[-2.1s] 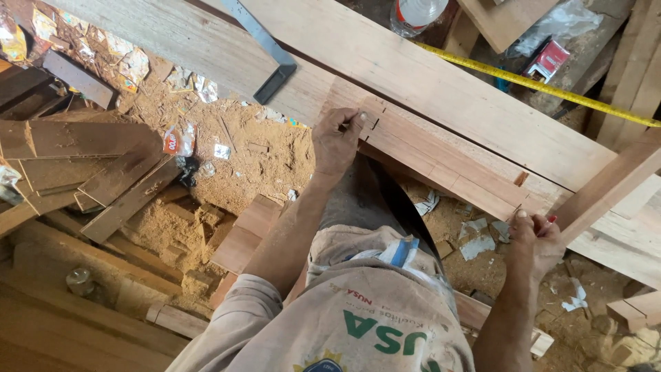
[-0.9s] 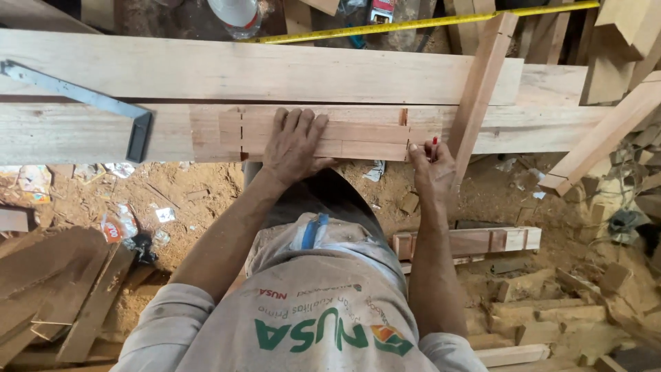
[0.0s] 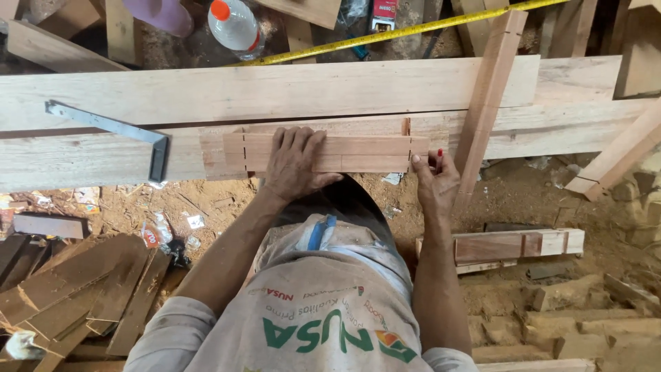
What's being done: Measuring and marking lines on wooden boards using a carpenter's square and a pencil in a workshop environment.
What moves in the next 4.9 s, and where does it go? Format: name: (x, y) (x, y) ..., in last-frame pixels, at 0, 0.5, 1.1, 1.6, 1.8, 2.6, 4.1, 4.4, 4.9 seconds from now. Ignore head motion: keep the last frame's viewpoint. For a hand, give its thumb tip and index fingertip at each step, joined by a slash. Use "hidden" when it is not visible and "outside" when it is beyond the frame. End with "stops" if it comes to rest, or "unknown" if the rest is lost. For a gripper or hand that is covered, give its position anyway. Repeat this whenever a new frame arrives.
red pencil: (439, 157) (436, 154) (440, 160) (442, 161) (442, 160) (342, 137) (432, 157) stops
short wooden rail with saw cuts: (328, 146) (320, 132) (325, 129) (331, 122) (332, 122) (306, 115) (323, 143) stops
short wooden rail with saw cuts and pencil lines: (328, 163) (323, 157) (327, 166) (329, 162) (330, 161) (315, 161) (323, 162) stops
left hand: (338, 178)/(324, 134) (336, 172)/(321, 146) (366, 146)/(348, 120) (365, 101)/(344, 117) (358, 118)/(344, 114) (287, 105)/(288, 118) (239, 149)/(220, 138) stops
right hand: (415, 157)/(424, 153) (412, 154)/(426, 150) (411, 154)/(426, 150) (412, 155)/(426, 151) (412, 155)/(427, 152) (351, 132)/(344, 108) (420, 157)/(419, 157) stops

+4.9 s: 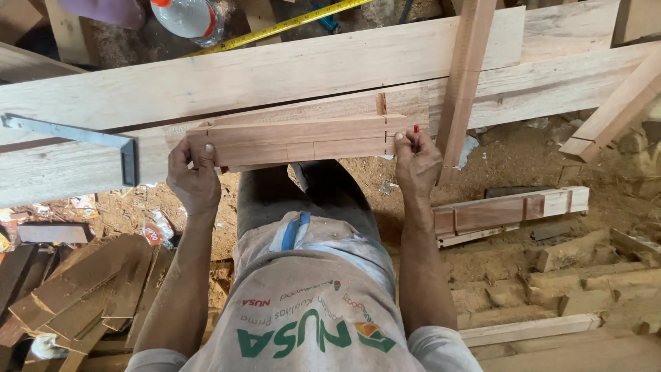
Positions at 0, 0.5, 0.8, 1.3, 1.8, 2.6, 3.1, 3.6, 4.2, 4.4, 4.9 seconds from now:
short wooden rail with saw cuts and pencil lines: (299, 152) (300, 152) (299, 152) (300, 153) (283, 156) (285, 155) (284, 154) (287, 155) (298, 150) stops
left hand: (207, 143)/(188, 140) (207, 143)/(189, 140) (206, 144)/(189, 139) (195, 148)/(191, 145) (188, 157)/(185, 152) (214, 164)/(206, 159) (214, 165)/(206, 165) (194, 144)/(192, 146) stops
right hand: (401, 136)/(401, 136) (400, 137)/(402, 135) (399, 139)/(401, 136) (395, 139)/(401, 136) (391, 142)/(397, 143) (390, 143)/(396, 142) (389, 142)/(395, 142) (391, 138)/(394, 137) (398, 133)/(400, 133) stops

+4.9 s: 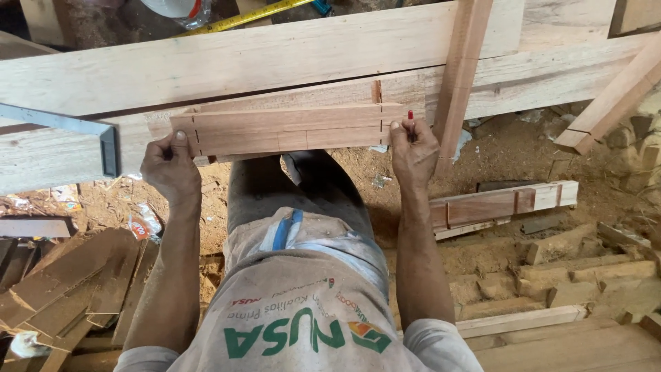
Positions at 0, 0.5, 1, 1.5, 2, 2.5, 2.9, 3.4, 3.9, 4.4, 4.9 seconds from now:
red pencil: (410, 119) (409, 121) (314, 127) (315, 125) (309, 158) (348, 164) (341, 168) (369, 159) (386, 165) (404, 171) (390, 169)
short wooden rail with saw cuts: (289, 120) (293, 124) (270, 122) (271, 118) (290, 123) (300, 120) (298, 119) (292, 121) stops
short wooden rail with saw cuts and pencil lines: (291, 139) (296, 144) (276, 141) (277, 138) (292, 143) (301, 140) (299, 139) (294, 141) stops
left hand: (178, 131)/(174, 134) (184, 138)/(182, 140) (181, 134)/(181, 138) (287, 157)/(261, 124) (298, 159)/(286, 108) (304, 154)/(289, 108) stops
right hand: (395, 124)/(396, 124) (395, 129)/(402, 122) (318, 155)/(312, 111) (319, 152)/(310, 110) (303, 162)/(317, 129) (341, 159)/(382, 125) (334, 163)/(373, 130) (356, 155)/(383, 130) (349, 168)/(345, 149) (398, 156)/(397, 146) (380, 156)/(387, 145)

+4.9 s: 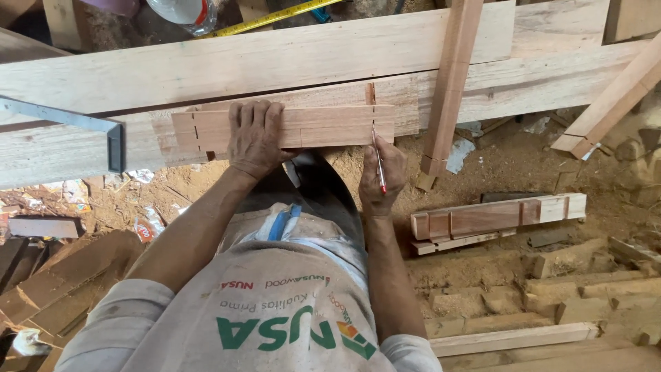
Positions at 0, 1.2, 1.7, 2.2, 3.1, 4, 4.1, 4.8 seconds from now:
red pencil: (379, 162) (368, 174) (398, 127) (401, 123) (404, 122) (401, 124) (398, 124) (394, 122)
short wooden rail with saw cuts: (285, 119) (284, 117) (282, 118) (282, 117) (283, 118) (285, 114) (283, 118) (262, 121)
short wooden rail with saw cuts and pencil lines: (287, 138) (286, 137) (283, 137) (284, 136) (285, 137) (288, 136) (285, 138) (266, 141)
left hand: (300, 151)/(279, 104) (299, 151)/(278, 104) (226, 125)/(191, 99) (174, 126)/(174, 128) (177, 126)/(174, 130) (176, 131)/(178, 133) (177, 133)/(178, 134) (162, 138)/(162, 138)
right hand: (369, 149)/(376, 138) (356, 157)/(354, 150) (388, 125)/(388, 128) (385, 125)/(390, 123) (384, 124)/(388, 121) (381, 126)/(385, 124) (376, 128)/(378, 128) (371, 131)/(375, 129)

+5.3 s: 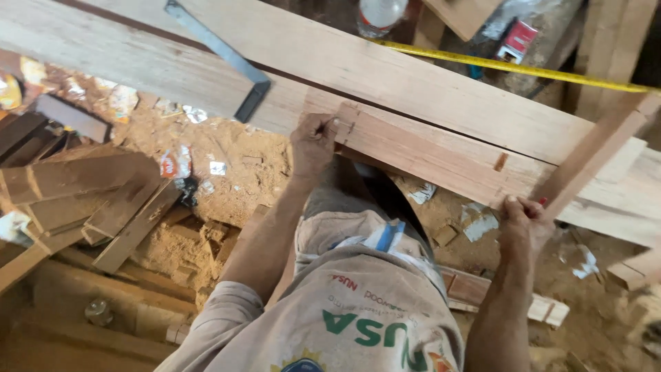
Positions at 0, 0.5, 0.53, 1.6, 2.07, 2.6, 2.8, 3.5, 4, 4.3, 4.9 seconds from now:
red pencil: (541, 203) (543, 201) (542, 202) (529, 195) (529, 196) (531, 197) (536, 199) (532, 198) (531, 207) (491, 212) (372, 184)
short wooden rail with saw cuts: (426, 149) (420, 145) (419, 146) (413, 144) (412, 143) (421, 142) (427, 140) (430, 144) (424, 145) stops
short wooden rail with saw cuts and pencil lines: (418, 166) (412, 163) (411, 163) (406, 160) (405, 160) (414, 161) (419, 157) (422, 161) stops
left hand: (335, 121)/(334, 121) (338, 114)/(334, 113) (338, 114)/(334, 114) (339, 116)/(334, 114) (339, 116)/(334, 116) (337, 118)/(334, 117) (336, 119)/(331, 116) (334, 114)/(332, 113) (280, 93)/(271, 79) (263, 105)/(251, 86) (260, 94)/(250, 83)
right hand: (509, 196)/(513, 198) (515, 195)/(517, 197) (515, 196)/(517, 197) (512, 194)/(515, 192) (512, 196)/(514, 195) (506, 193)/(510, 192) (510, 198)/(513, 199) (509, 192)/(512, 196) (515, 196)/(523, 199) (476, 204)/(479, 204) (366, 185)/(373, 183)

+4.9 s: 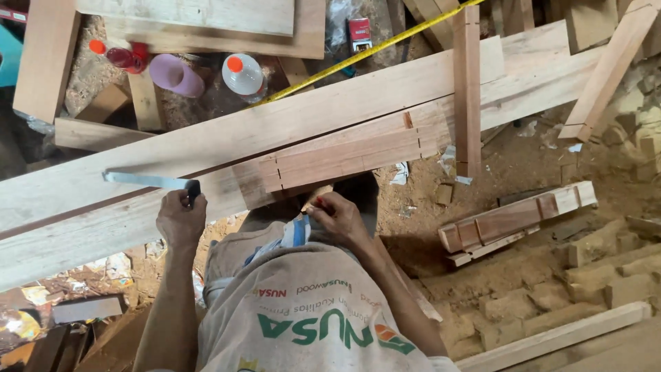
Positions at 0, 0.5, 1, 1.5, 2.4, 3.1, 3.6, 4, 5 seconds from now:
metal carpenter's square: (160, 183) (301, 147) (333, 139) (327, 136) stops
red pencil: (313, 207) (343, 190) (364, 180) (361, 177) (360, 177) (361, 177) (362, 177) (361, 175) (367, 192)
left hand: (200, 197)/(187, 195) (316, 202)/(305, 191) (334, 198)/(333, 162) (331, 192)/(337, 153) stops
right hand: (309, 211)/(313, 206) (326, 194)/(324, 188) (341, 182)/(342, 179) (339, 179)/(341, 178) (340, 180)/(342, 178) (340, 180)/(342, 179) (340, 181)/(342, 179) (339, 180)/(342, 178) (360, 183)/(361, 178)

